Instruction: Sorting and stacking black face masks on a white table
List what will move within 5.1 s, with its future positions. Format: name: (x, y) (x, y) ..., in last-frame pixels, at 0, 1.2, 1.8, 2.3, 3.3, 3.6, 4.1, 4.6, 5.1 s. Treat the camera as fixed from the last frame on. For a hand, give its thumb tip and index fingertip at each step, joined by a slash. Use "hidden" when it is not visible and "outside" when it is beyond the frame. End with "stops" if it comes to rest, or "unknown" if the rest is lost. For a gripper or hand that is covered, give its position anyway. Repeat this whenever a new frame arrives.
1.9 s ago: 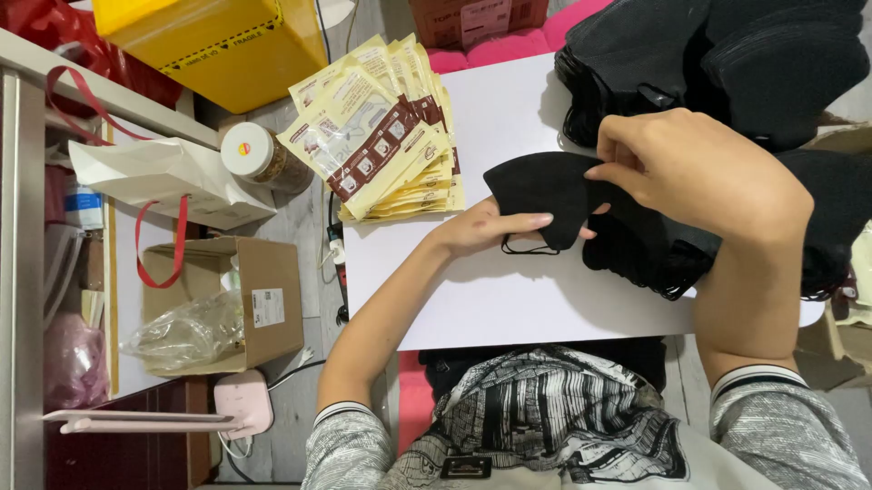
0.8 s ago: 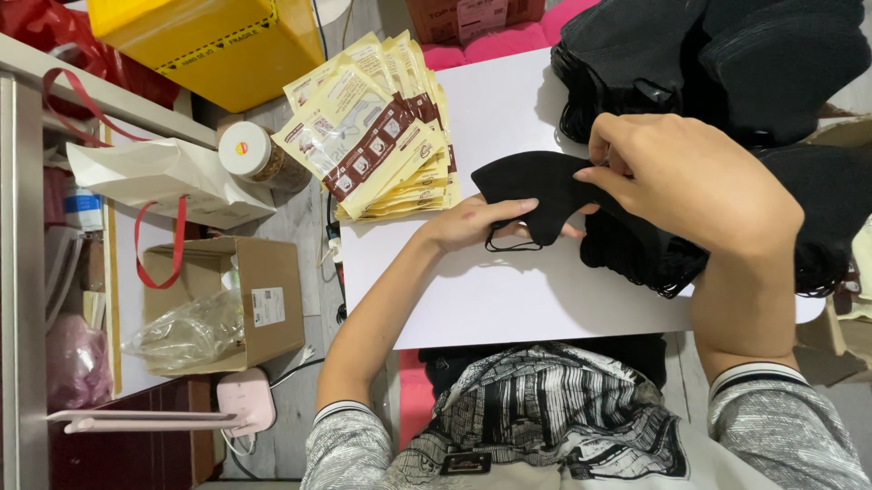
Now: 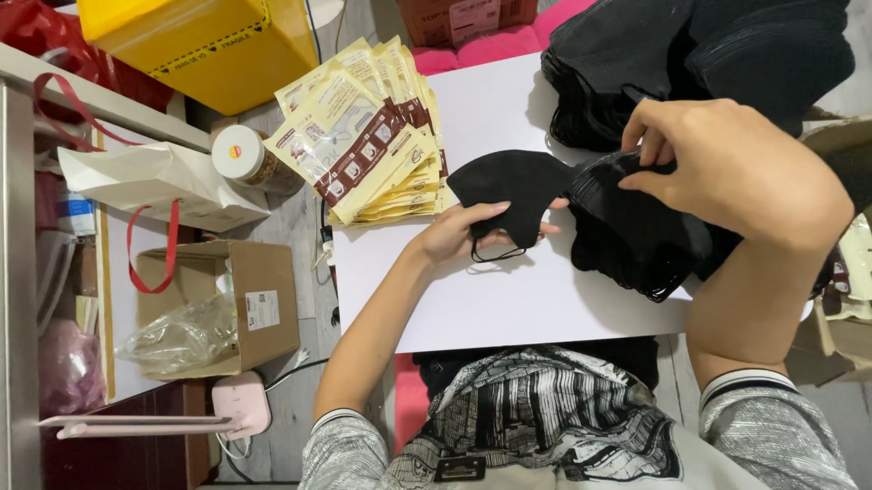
black face mask: (643, 215) (643, 215) (643, 215) (643, 215) (649, 201) (653, 198) (657, 190) (673, 187) (704, 146)
right hand: (632, 188)/(637, 156) (652, 184)/(648, 153) (644, 176)/(636, 155) (649, 167)/(640, 159) (670, 159)/(667, 145) (670, 151)/(669, 144) (663, 141)/(675, 131) (670, 117)/(703, 130) (760, 49)/(762, 92)

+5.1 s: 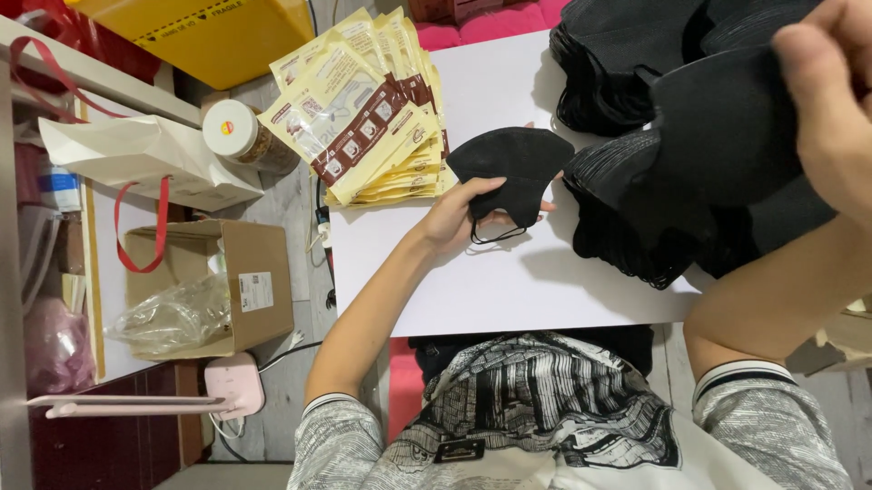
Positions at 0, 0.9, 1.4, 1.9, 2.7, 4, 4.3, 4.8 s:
small stack of black face masks: (512, 166) (514, 169) (515, 169) (518, 172) (507, 163) (520, 189) stops
black face mask: (729, 129) (639, 184) (577, 245) (533, 273) (517, 206) hidden hidden hidden
left hand: (503, 180)/(543, 184) (504, 183)/(543, 192) (506, 180)/(547, 186) (490, 163)/(541, 166) (427, 157)/(526, 162) (518, 193)/(552, 210) (519, 190)/(551, 203) (518, 190)/(543, 200)
right hand: (792, 27)/(790, 74) (693, 135)/(673, 135) (620, 229)/(590, 219) (562, 253)/(549, 245) (550, 193)/(558, 188) (552, 169)/(570, 166) (553, 169)/(565, 148) (556, 175)/(568, 163)

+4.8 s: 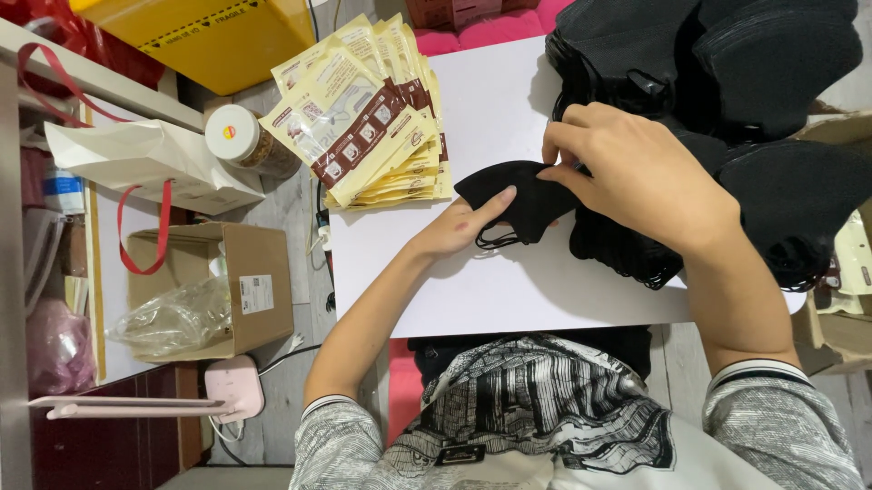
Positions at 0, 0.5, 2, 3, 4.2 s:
small stack of black face masks: (518, 195) (520, 200) (524, 199) (517, 177) (507, 161)
left hand: (512, 192)/(537, 202) (511, 193)/(530, 202) (524, 216)/(550, 226) (517, 194)/(546, 193) (509, 173)/(536, 173)
right hand: (549, 176)/(561, 165) (549, 181)/(570, 177) (563, 179)/(582, 174) (581, 171)/(598, 151) (655, 171)/(644, 139)

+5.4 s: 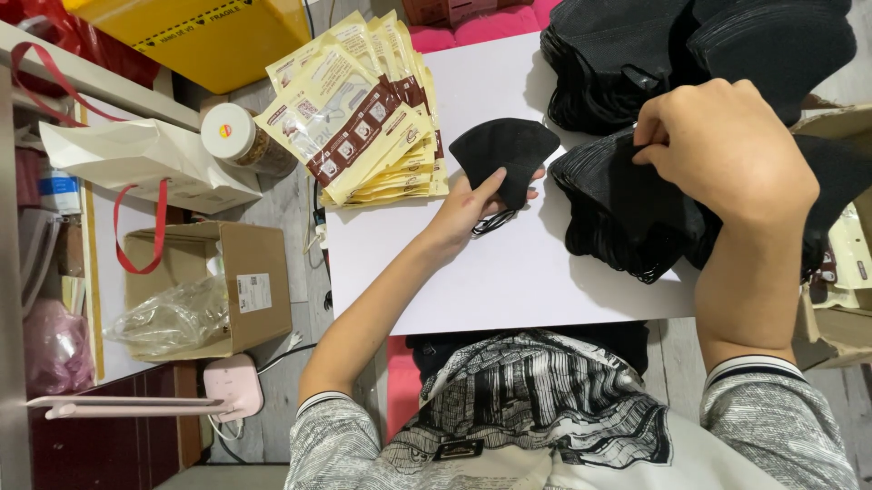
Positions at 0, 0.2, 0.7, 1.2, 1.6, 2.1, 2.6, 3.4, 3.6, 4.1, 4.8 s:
black face mask: (640, 193) (640, 193) (644, 192) (644, 189) (652, 182) (655, 170) (652, 153) (572, 190) (562, 214) (525, 256) (510, 208)
left hand: (507, 168)/(529, 165) (506, 169)/(528, 161) (504, 167)/(532, 167) (502, 166)/(530, 162) (502, 165)/(529, 164) (501, 166)/(529, 162) (499, 165)/(521, 169) (496, 175)/(501, 152) (500, 173)/(509, 157) (505, 180)/(518, 171) (493, 207)/(513, 181)
right hand: (646, 159)/(647, 151) (649, 158)/(652, 149) (658, 150)/(656, 143) (658, 145)/(656, 132) (657, 137)/(659, 126) (655, 122)/(667, 111) (655, 97)/(682, 90) (599, 154)/(584, 145) (593, 178)/(570, 167) (549, 235)/(526, 225) (541, 191)/(560, 181)

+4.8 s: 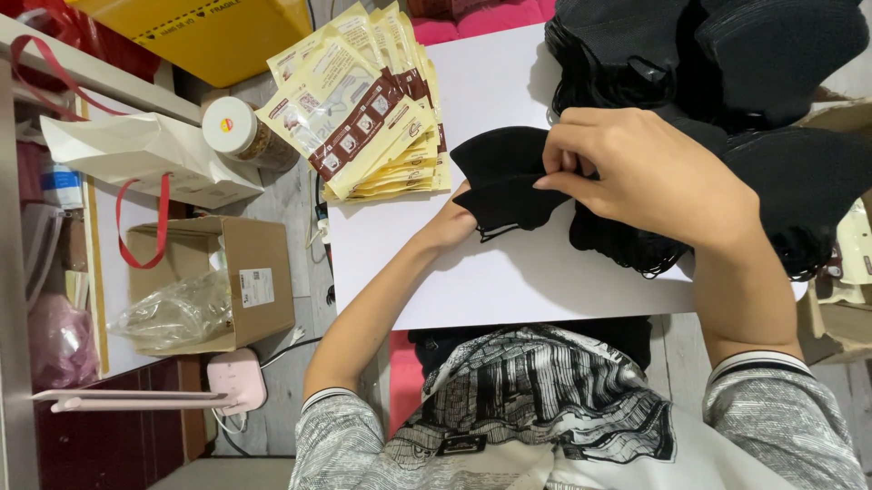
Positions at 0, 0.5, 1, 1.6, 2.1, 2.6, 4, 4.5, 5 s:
small stack of black face masks: (504, 151) (506, 147) (511, 174) (511, 173) (512, 173) (510, 178) (508, 194) (504, 184) (504, 184)
black face mask: (512, 203) (515, 185) (515, 182) (514, 180) (513, 180) hidden hidden hidden hidden
left hand: (495, 201)/(515, 175) (496, 204)/(501, 169) (499, 202)/(511, 172) (507, 203)/(526, 179) (500, 191)/(540, 185) (433, 162)/(518, 157) (497, 168)/(517, 153) (484, 158)/(508, 141) (486, 160)/(516, 135)
right hand: (544, 185)/(563, 175) (545, 159)/(570, 154) (548, 154)/(574, 146) (545, 148)/(570, 138) (542, 149)/(547, 114) (537, 153)/(535, 128) (530, 169)/(540, 151) (534, 171)/(542, 132) (535, 170)/(566, 160)

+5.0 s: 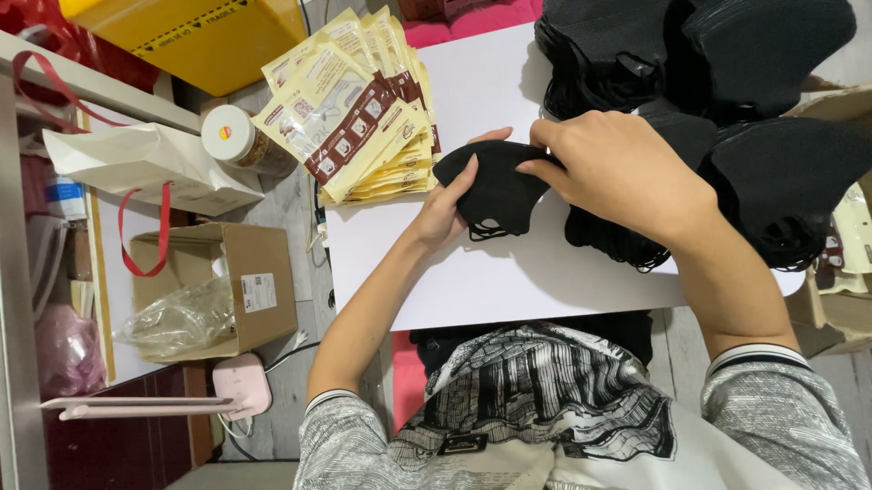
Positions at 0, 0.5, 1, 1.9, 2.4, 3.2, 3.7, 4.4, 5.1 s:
small stack of black face masks: (496, 181) (496, 184) (497, 183) (497, 187) (502, 174) (501, 168) (500, 168) (502, 168) (506, 164)
left hand: (477, 158)/(507, 133) (475, 156)/(501, 142) (477, 155)/(504, 139) (478, 157)/(504, 149) (493, 187)/(507, 168) (503, 186)/(530, 170) (504, 184)/(532, 175) (505, 184)/(532, 169) (510, 191)/(531, 164)
right hand: (525, 166)/(557, 155) (526, 168)/(555, 157) (527, 169)/(561, 161) (529, 173)/(560, 165) (535, 158)/(564, 152) (537, 154)/(572, 149) (537, 156)/(568, 147) (538, 155)/(569, 149) (545, 154)/(583, 148)

